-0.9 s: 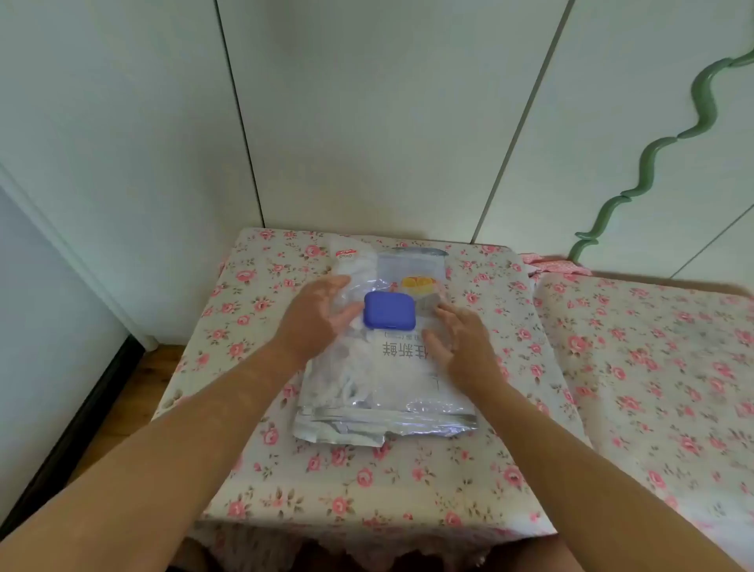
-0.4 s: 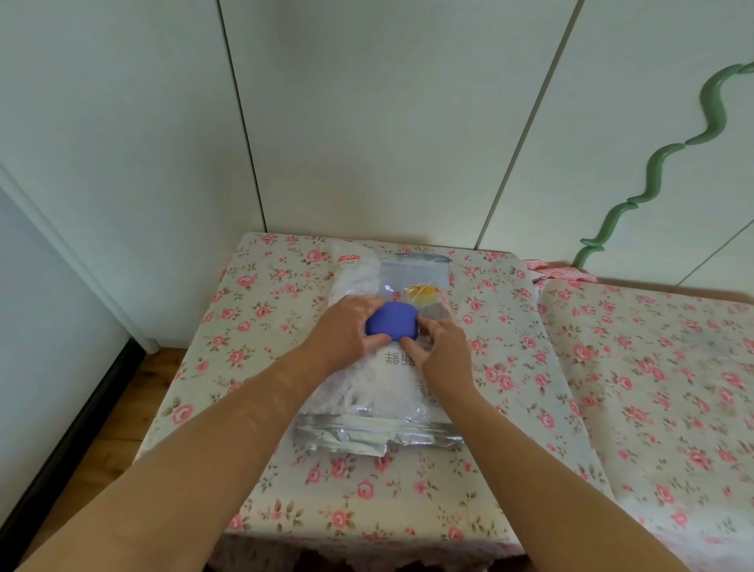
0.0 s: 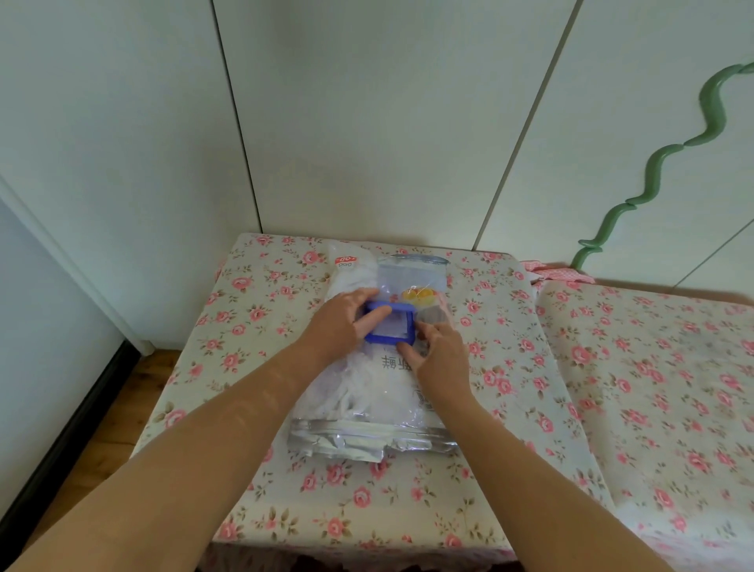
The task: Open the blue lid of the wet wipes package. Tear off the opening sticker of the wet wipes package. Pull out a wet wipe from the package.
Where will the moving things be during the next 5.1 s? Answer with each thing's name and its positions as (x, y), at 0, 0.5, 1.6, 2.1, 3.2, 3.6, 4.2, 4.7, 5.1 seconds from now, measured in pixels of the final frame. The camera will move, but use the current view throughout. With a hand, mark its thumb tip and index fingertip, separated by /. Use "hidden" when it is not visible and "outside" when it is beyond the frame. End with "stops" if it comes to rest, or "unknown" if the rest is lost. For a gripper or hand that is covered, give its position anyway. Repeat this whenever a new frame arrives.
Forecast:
blue plastic flip lid: (390, 308) (392, 284) stops
translucent sealing sticker: (392, 327) (392, 327) (387, 316) (359, 323) (358, 321) (360, 322) (359, 322) (360, 319) (392, 317)
thin white wet wipe: hidden hidden hidden (390, 325) (386, 318) (476, 308) (477, 351) stops
left hand: (386, 308)/(380, 290) (377, 275)/(367, 289) (394, 318)/(370, 301) (352, 325)/(344, 334) (346, 322)/(340, 325) (347, 322)/(343, 328) (347, 323)/(342, 327) (347, 317)/(338, 311) (382, 320)/(386, 315)
right hand: (398, 341)/(413, 321) (398, 341)/(415, 319) (398, 341)/(414, 321) (398, 341)/(418, 319) (398, 307)/(397, 309) (482, 310)/(481, 309) (486, 359)/(483, 350) (511, 356)/(504, 362) (506, 359)/(499, 365)

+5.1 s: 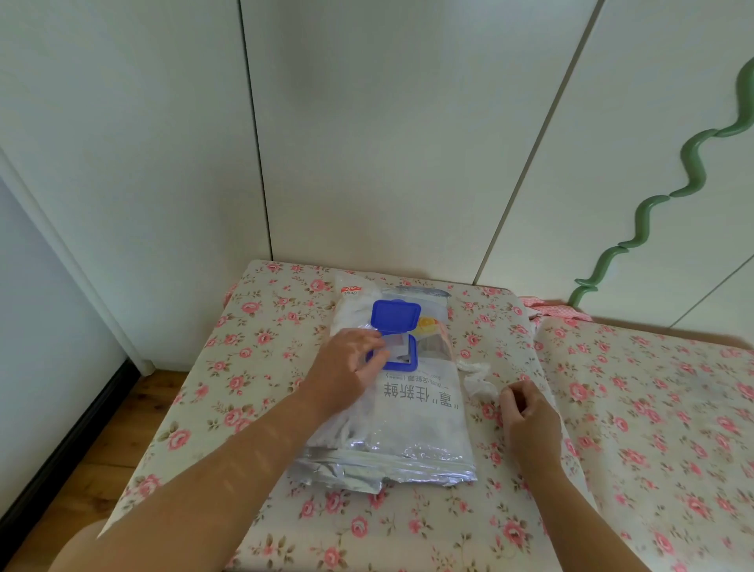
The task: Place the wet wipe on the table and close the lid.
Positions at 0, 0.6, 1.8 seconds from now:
blue plastic flip lid: (396, 316) (396, 316) (390, 354)
left hand: (386, 348)/(389, 344) (399, 376)/(402, 354) (373, 359)/(374, 350)
right hand: (504, 391)/(498, 398) (507, 390)/(500, 396) (404, 364)/(403, 354)

